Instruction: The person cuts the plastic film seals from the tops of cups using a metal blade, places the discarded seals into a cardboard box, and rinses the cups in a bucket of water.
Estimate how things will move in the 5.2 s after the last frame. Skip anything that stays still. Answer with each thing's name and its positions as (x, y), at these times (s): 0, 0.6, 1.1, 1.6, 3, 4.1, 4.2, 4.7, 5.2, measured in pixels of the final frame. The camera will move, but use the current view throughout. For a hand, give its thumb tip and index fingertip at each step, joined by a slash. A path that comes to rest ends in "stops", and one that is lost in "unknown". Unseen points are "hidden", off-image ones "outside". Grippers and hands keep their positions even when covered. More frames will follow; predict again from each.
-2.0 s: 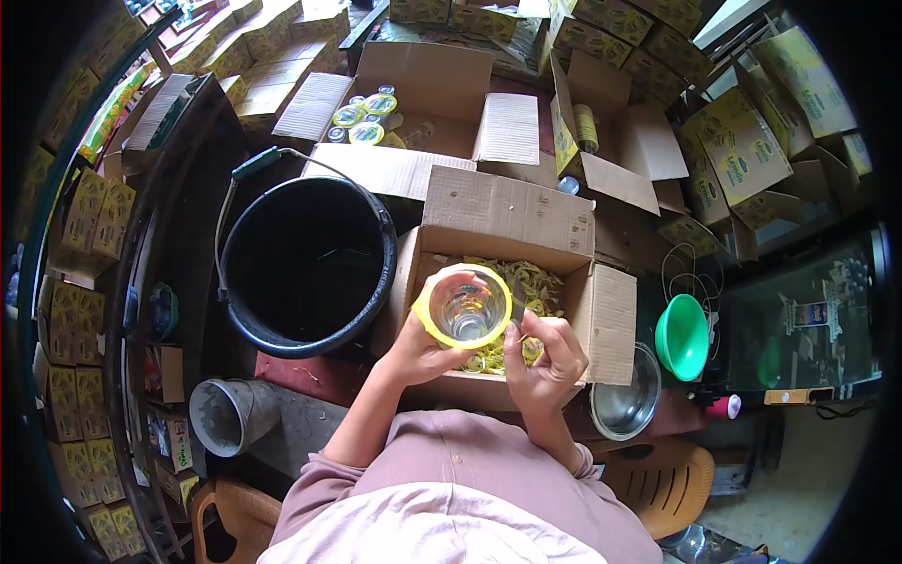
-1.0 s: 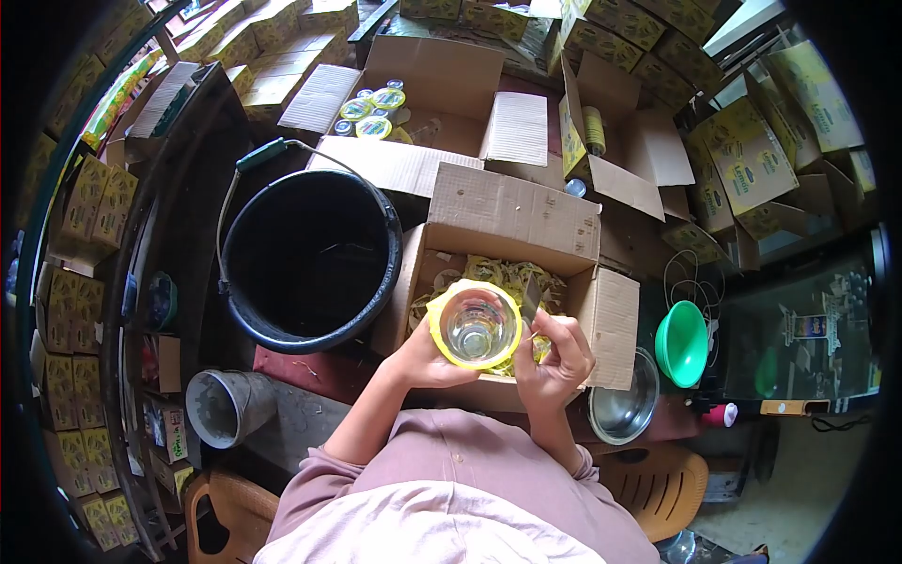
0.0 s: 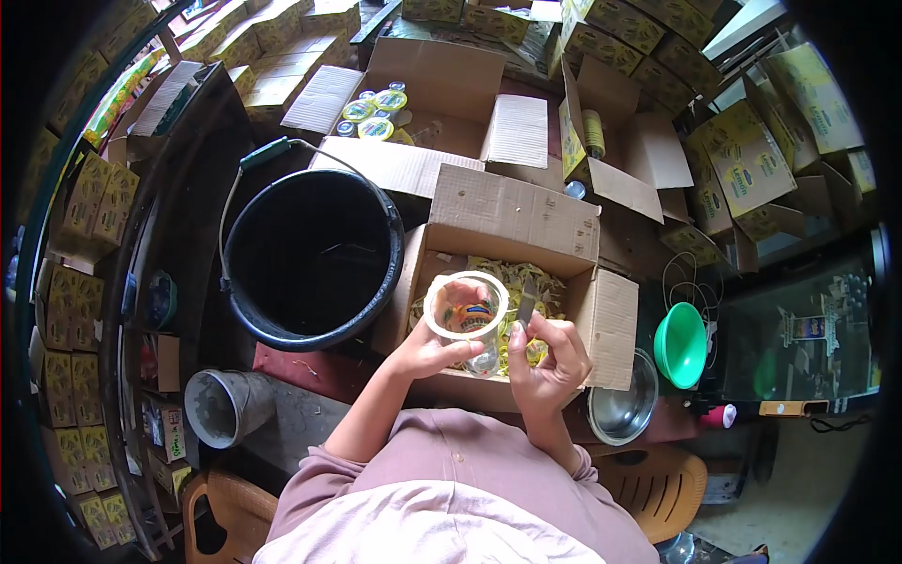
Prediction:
clear plastic cup with yellow rim: (468, 313) (472, 317) (473, 320) (475, 310) (478, 330) (472, 306) (473, 308) (474, 311) (483, 321)
left hand: (480, 350)/(475, 287) (488, 359)/(480, 297) (488, 360)/(482, 292) (495, 349)/(483, 284) (487, 366)/(489, 305) (486, 343)/(476, 278) (491, 346)/(477, 279) (492, 347)/(480, 285) (496, 360)/(489, 296)

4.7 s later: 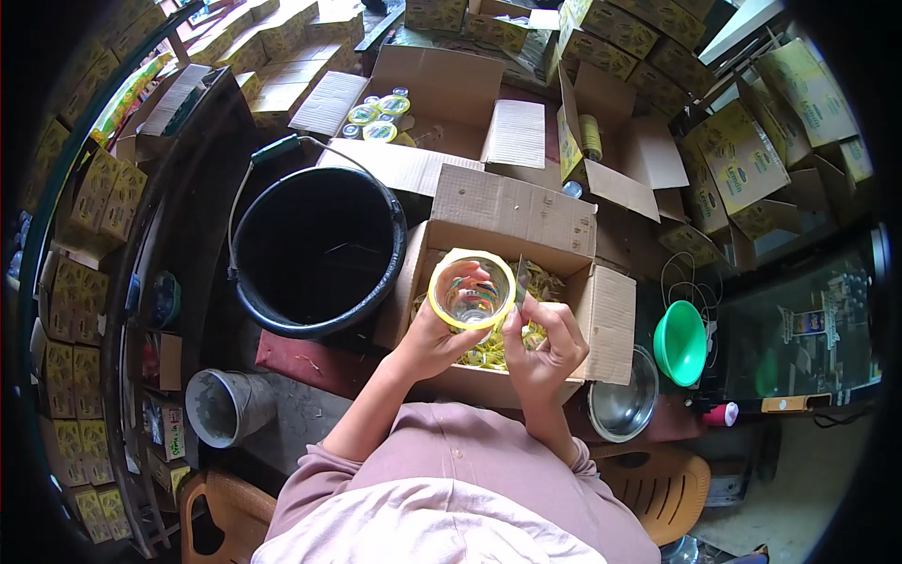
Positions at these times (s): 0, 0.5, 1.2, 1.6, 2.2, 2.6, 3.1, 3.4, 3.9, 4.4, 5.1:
clear plastic cup with yellow rim: (472, 290) (481, 301) (473, 298) (478, 304) (480, 303) (478, 307) (477, 307) (479, 308) (481, 313) (476, 294) (481, 315)
left hand: (490, 326)/(478, 266) (494, 339)/(486, 276) (491, 336)/(481, 271) (491, 342)/(488, 279) (495, 343)/(490, 279) (490, 346)/(487, 281) (497, 341)/(489, 282) (496, 341)/(491, 282) (492, 349)/(486, 287) (496, 332)/(481, 266) (492, 353)/(495, 293)

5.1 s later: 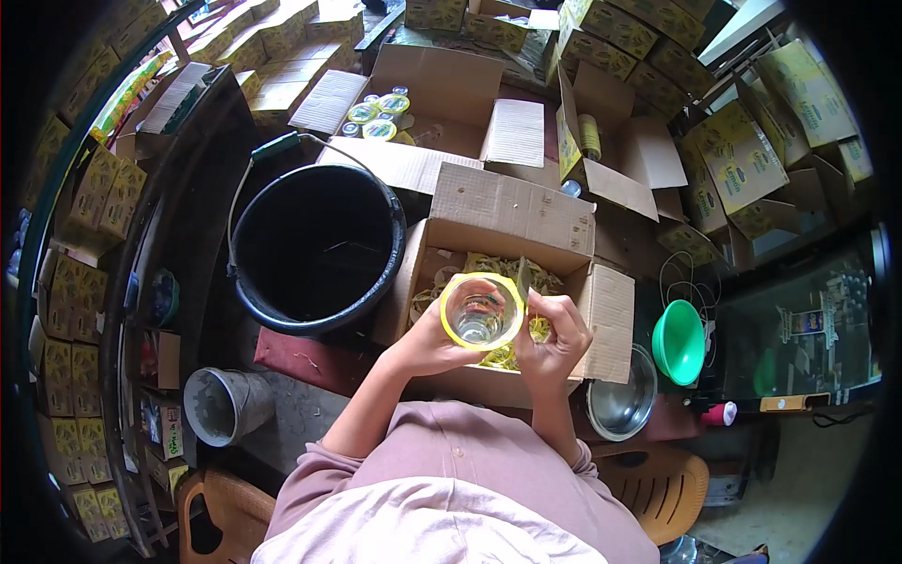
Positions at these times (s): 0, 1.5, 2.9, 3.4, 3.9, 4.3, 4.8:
clear plastic cup with yellow rim: (481, 312) (478, 313) (481, 293) (483, 298) (479, 293) (484, 299) (476, 304)
left hand: (491, 349)/(495, 289) (489, 348)/(487, 286) (496, 330)/(475, 269) (494, 331)/(480, 267) (490, 324)/(473, 264) (495, 332)/(478, 270) (495, 340)/(480, 274)

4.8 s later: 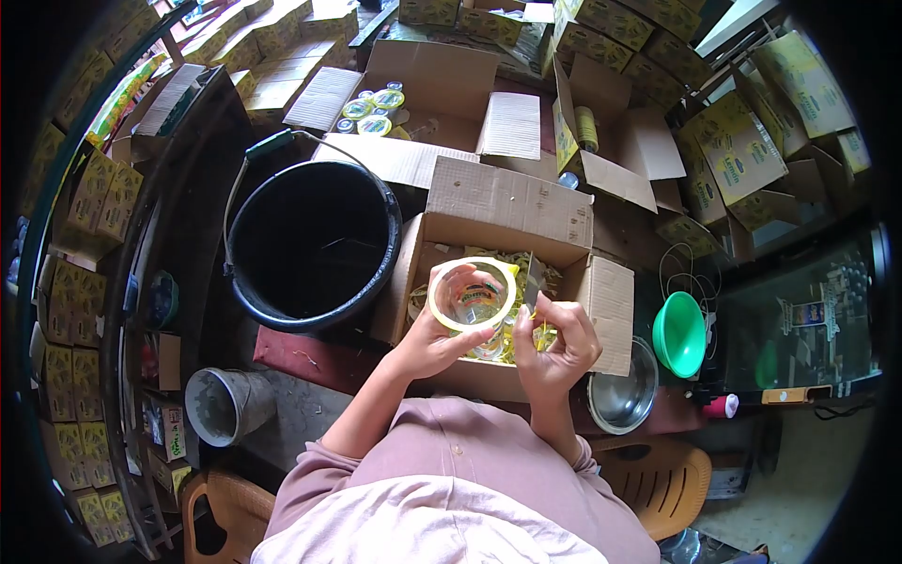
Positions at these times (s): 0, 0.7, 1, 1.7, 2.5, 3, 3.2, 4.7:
clear plastic cup with yellow rim: (472, 298) (476, 301) (478, 306) (475, 300) (473, 313) (472, 329) (473, 328) (459, 289)
metal blade: (533, 282) (525, 289) (523, 287) (523, 289) (520, 292) (515, 298) (517, 296) (543, 268)
left hand: (492, 333)/(475, 267) (493, 341)/(483, 276) (485, 344)/(482, 282) (492, 340)/(482, 274) (492, 352)/(484, 283) (484, 374)/(493, 305) (485, 375)/(495, 305) (479, 314)/(460, 261)
right hand: (525, 315)/(534, 295) (520, 324)/(528, 301) (522, 318)/(527, 297) (521, 319)/(528, 300) (519, 326)/(523, 301) (516, 330)/(519, 308) (516, 330)/(522, 307) (546, 294)/(562, 261)

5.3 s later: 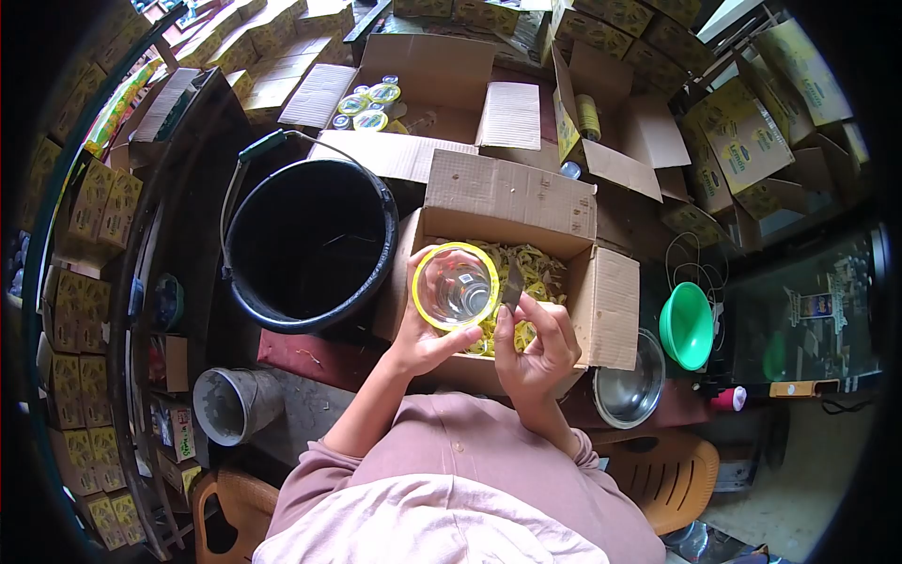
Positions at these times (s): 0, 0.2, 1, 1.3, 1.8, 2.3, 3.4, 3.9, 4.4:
clear plastic cup with yellow rim: (455, 286) (456, 287) (467, 297) (470, 297) (473, 305) (478, 315) (355, 241) (326, 246) (318, 255)
metal blade: (513, 285) (511, 286) (526, 282) (522, 291) (523, 282) (525, 277) (545, 302) stops
left hand: (485, 333)/(441, 244) (485, 329)/(439, 245) (490, 341)/(449, 253) (493, 341)/(456, 255) (489, 354)/(470, 265) (487, 363)/(481, 274) (301, 239)/(334, 218) (290, 256)/(313, 236) (296, 249)/(321, 232)
right hand: (505, 311)/(517, 293) (503, 315)/(516, 296) (515, 309)/(528, 291) (511, 316)/(523, 299) (519, 314)/(527, 296) (520, 307)/(529, 290) (549, 321)/(562, 292) stops

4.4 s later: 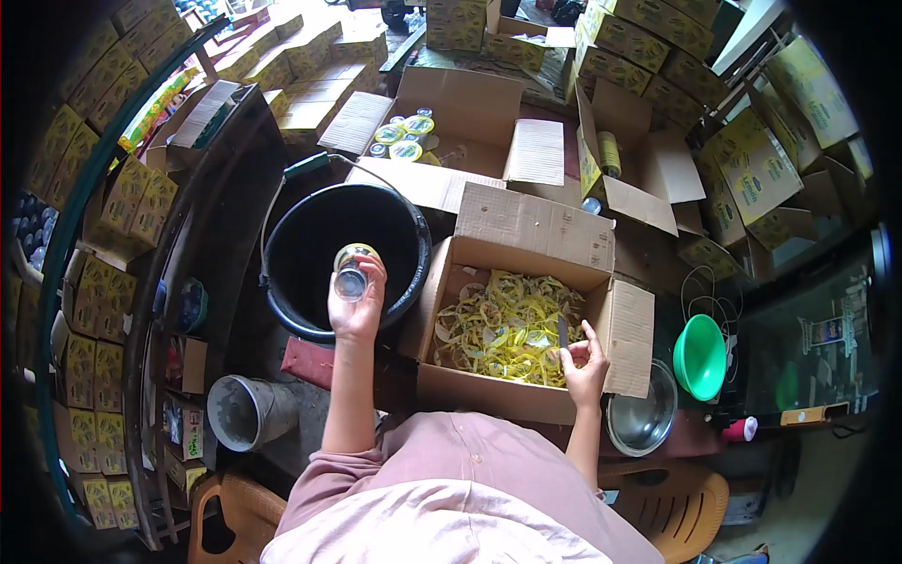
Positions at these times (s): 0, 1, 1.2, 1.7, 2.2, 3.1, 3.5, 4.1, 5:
clear plastic cup with yellow rim: (355, 272) (578, 169) (598, 194) (574, 216) (594, 212) (578, 191) stops
metal blade: (562, 331) (576, 328) (584, 319) (582, 310) (579, 306) (566, 285) (574, 290) (555, 310) (537, 240)
sealed lemon drink cup: (443, 157) (443, 157) (443, 157) (443, 157) (443, 157) (435, 164) (453, 132) (325, 210) (317, 246)
left hand: (335, 264)/(360, 250) (566, 170)/(570, 149) (597, 190)/(600, 173) (589, 222)/(589, 216) (586, 202)/(591, 190) (437, 171)/(432, 158) (462, 146)/(442, 110) (317, 209)/(295, 172) (337, 260)/(297, 215)
right hand: (563, 350)/(583, 321) (578, 347)/(594, 318) (587, 339)/(603, 312) (585, 326)/(597, 305) (582, 323)/(595, 300) (569, 299)/(579, 280) (575, 311)/(588, 287) (551, 337)/(558, 284) (552, 254)/(544, 247)

